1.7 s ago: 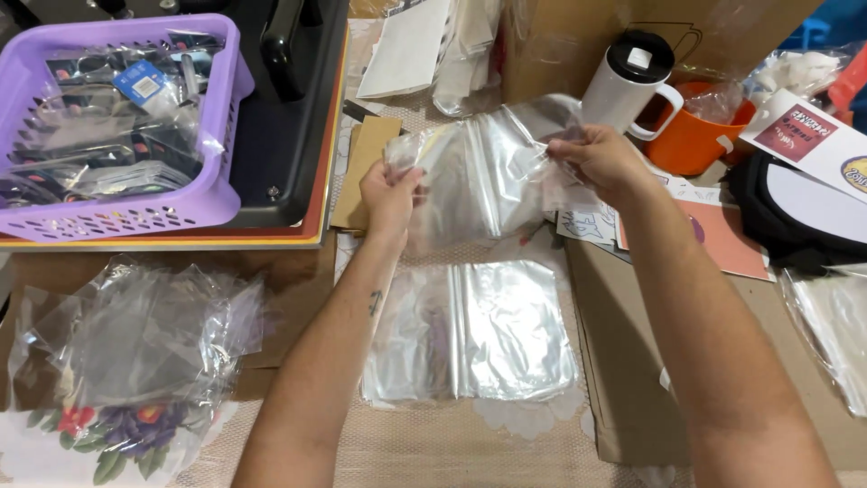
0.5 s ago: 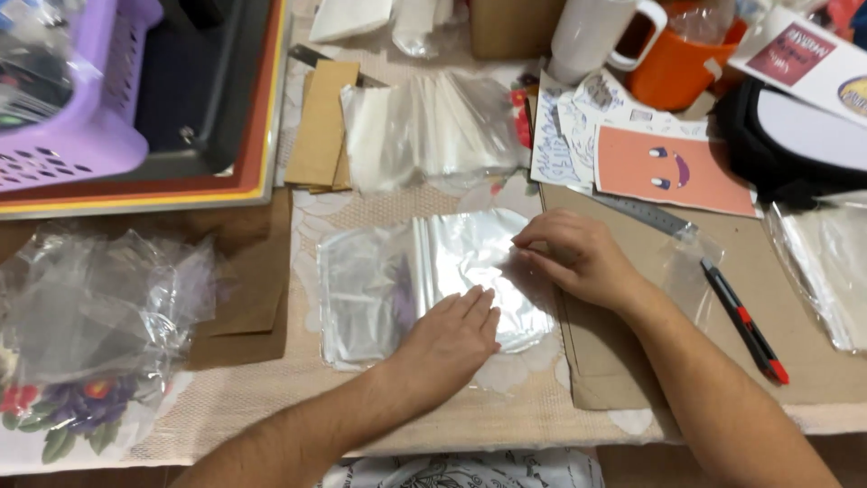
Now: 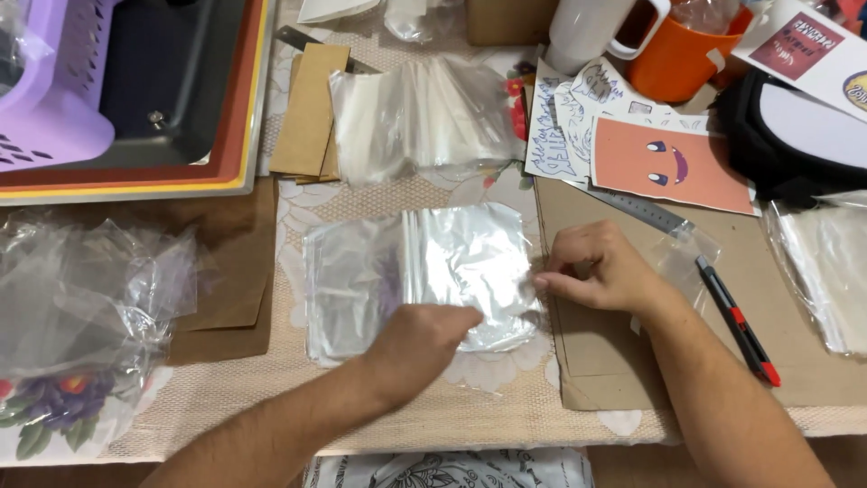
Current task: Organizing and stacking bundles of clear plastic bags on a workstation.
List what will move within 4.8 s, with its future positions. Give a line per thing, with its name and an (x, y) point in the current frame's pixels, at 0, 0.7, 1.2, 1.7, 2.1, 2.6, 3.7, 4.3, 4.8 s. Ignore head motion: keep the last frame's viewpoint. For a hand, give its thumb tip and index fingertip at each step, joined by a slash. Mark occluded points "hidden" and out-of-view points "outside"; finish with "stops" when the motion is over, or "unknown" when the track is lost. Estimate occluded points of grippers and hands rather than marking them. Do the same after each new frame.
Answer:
left hand: (464, 324)/(480, 329) (478, 323)/(472, 296) (468, 310)/(467, 309) (446, 287)/(450, 287) (453, 309)/(470, 297) (444, 299)/(460, 279) (446, 306)/(460, 305) (450, 297)/(463, 284) (478, 327)/(468, 299)
right hand: (534, 284)/(541, 287) (498, 306)/(496, 301) (509, 292)/(501, 292) (523, 307)/(533, 273) (501, 309)/(501, 299) (522, 262)/(528, 253) (507, 322)/(502, 301) (515, 297)/(515, 281) (513, 330)/(503, 294)

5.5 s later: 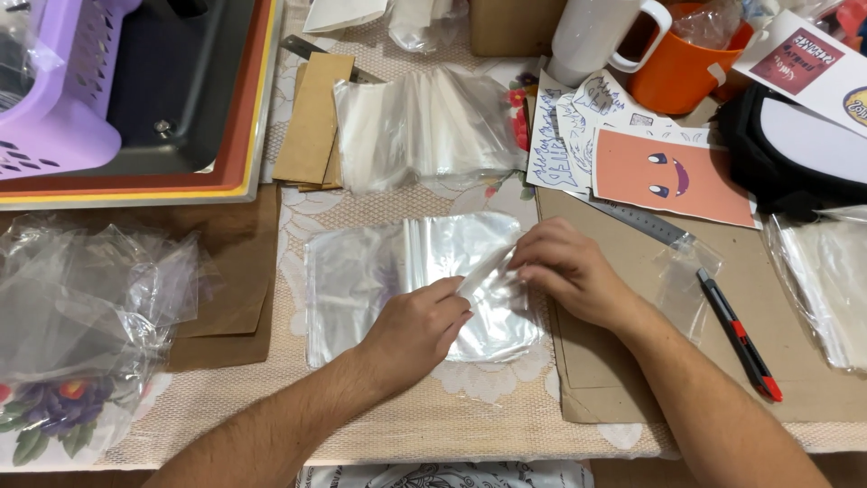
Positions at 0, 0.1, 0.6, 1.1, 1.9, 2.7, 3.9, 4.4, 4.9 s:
left hand: (467, 316)/(466, 313) (464, 312)/(464, 311) (454, 307)/(485, 287) (468, 316)/(465, 319) (465, 313)/(471, 311) (471, 298)/(469, 303) (468, 310)/(466, 308) (470, 293)/(453, 303) (451, 290)/(481, 266)
right hand: (515, 275)/(508, 268) (532, 278)/(534, 258) (506, 307)/(505, 298) (515, 292)/(506, 278) (514, 310)/(499, 259) (504, 300)/(507, 290) (509, 291)/(518, 262) (511, 291)/(513, 274) (509, 276)/(503, 275)

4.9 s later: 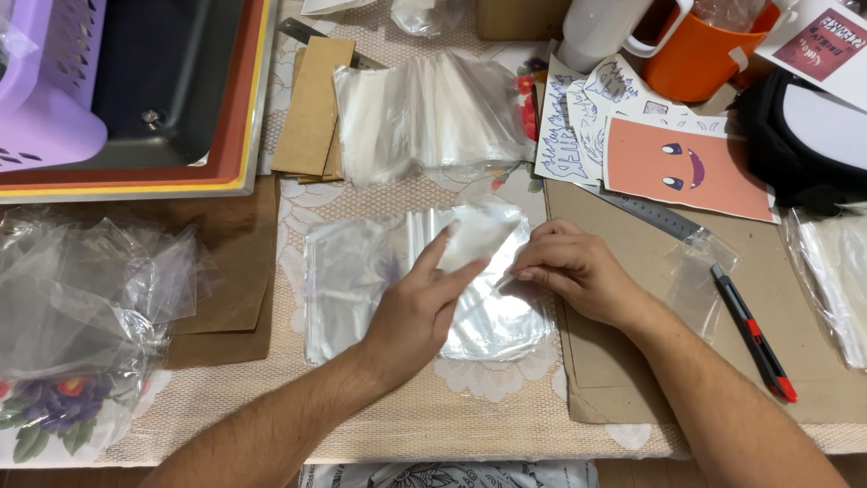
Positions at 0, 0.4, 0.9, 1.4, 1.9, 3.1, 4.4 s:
bundle of clear plastic bags: (424, 279) (422, 279) (423, 279) (423, 278) (422, 277) (423, 277) (476, 207)
left hand: (454, 288)/(485, 263) (467, 299)/(463, 299) (489, 333)/(474, 305) (466, 299)/(469, 295) (463, 292)/(454, 271) (467, 303)/(462, 299) (423, 199)/(433, 127)
right hand: (514, 273)/(508, 271) (523, 295)/(532, 275) (510, 295)/(508, 290) (517, 299)/(524, 231) (519, 302)/(518, 294) (527, 296)/(517, 255) (522, 205)/(500, 194)

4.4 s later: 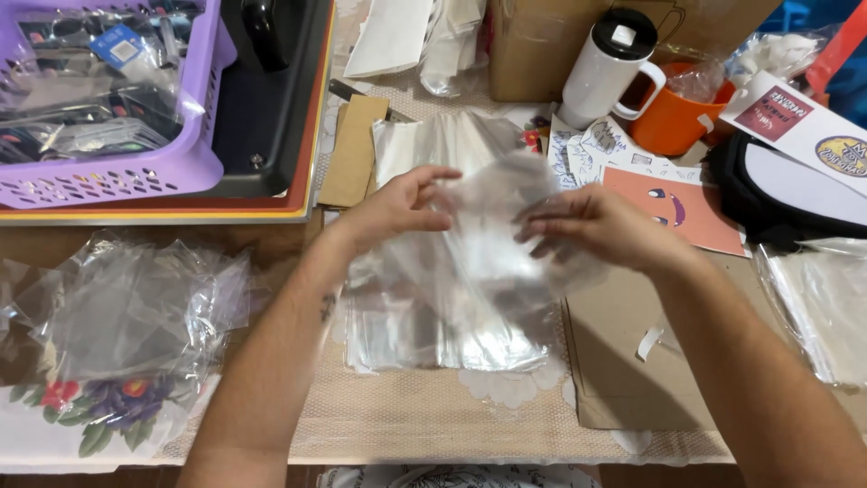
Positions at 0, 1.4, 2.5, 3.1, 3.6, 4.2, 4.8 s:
bundle of clear plastic bags: (494, 233) (458, 159) stops
bundle of clear plastic bags: (447, 325) (447, 325) (445, 300) stops
left hand: (452, 225)/(459, 169) (501, 338)/(507, 289) (468, 334)/(499, 310) (478, 330)/(484, 329) (466, 318)/(509, 291) (482, 325)/(481, 326) (500, 347)/(494, 318)
right hand: (533, 232)/(515, 223) (523, 259)/(515, 228) (535, 344)/(525, 329) (532, 302)/(529, 302) (524, 328)/(524, 320) (546, 284)/(551, 282) (525, 308)/(524, 302)

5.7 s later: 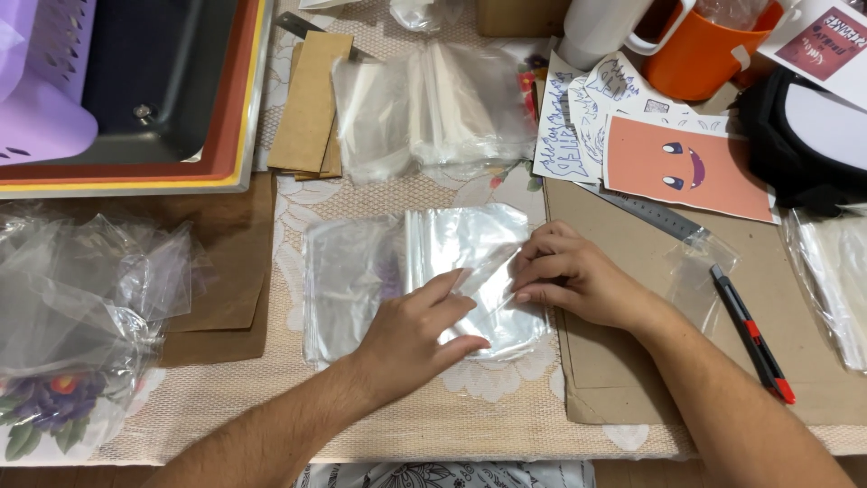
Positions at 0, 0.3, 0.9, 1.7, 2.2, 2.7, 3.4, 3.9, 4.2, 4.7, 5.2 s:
left hand: (482, 341)/(474, 306) (464, 318)/(467, 316) (473, 327)/(481, 301) (463, 314)/(456, 319) (486, 350)/(479, 303) (449, 298)/(459, 280) (466, 312)/(472, 310) (460, 307)/(462, 302) (463, 308)/(458, 304) (466, 313)/(473, 302) (471, 319)/(476, 306)
right hand: (511, 297)/(509, 291) (519, 282)/(517, 276) (512, 302)/(513, 295) (538, 329)/(520, 296) (521, 299)/(512, 288) (528, 327)/(514, 295) (519, 295)/(513, 275) (514, 307)/(517, 273) (509, 309)/(514, 292) (510, 302)/(514, 294) (523, 296)/(518, 286)

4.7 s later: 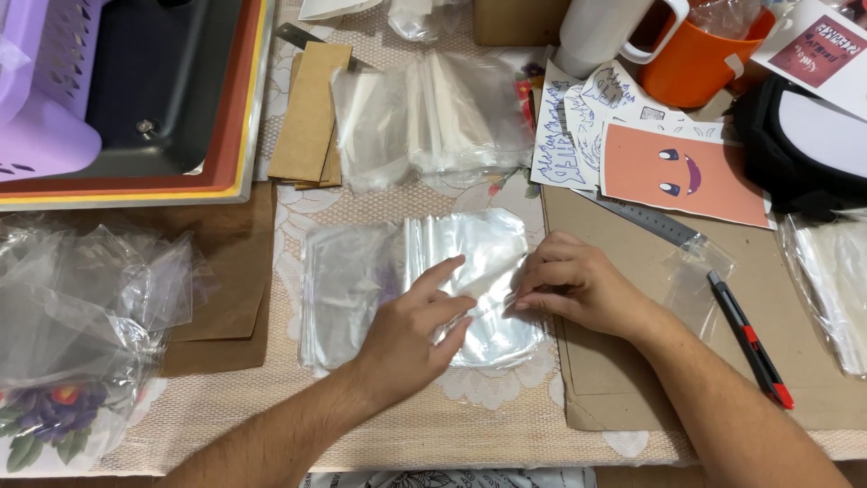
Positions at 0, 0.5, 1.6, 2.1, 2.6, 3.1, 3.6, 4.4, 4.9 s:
bundle of clear plastic bags: (417, 287) (417, 288) (418, 290) (425, 291) (433, 275) (501, 156) (448, 118) (432, 121) (432, 121)
left hand: (465, 320)/(472, 309) (469, 326)/(475, 312) (484, 345)/(477, 314) (447, 317)/(473, 316) (485, 303)/(431, 173) (409, 165)/(408, 129) (368, 81)/(360, 55) (456, 295)/(451, 237) (435, 307)/(419, 236)
right hand: (508, 309)/(512, 301) (521, 303)/(516, 293) (513, 307)/(503, 298) (554, 231)/(504, 274) (493, 254)/(486, 242) (586, 96)/(583, 87) (508, 90)/(516, 85) (440, 295)/(422, 248) (433, 325)/(461, 254)

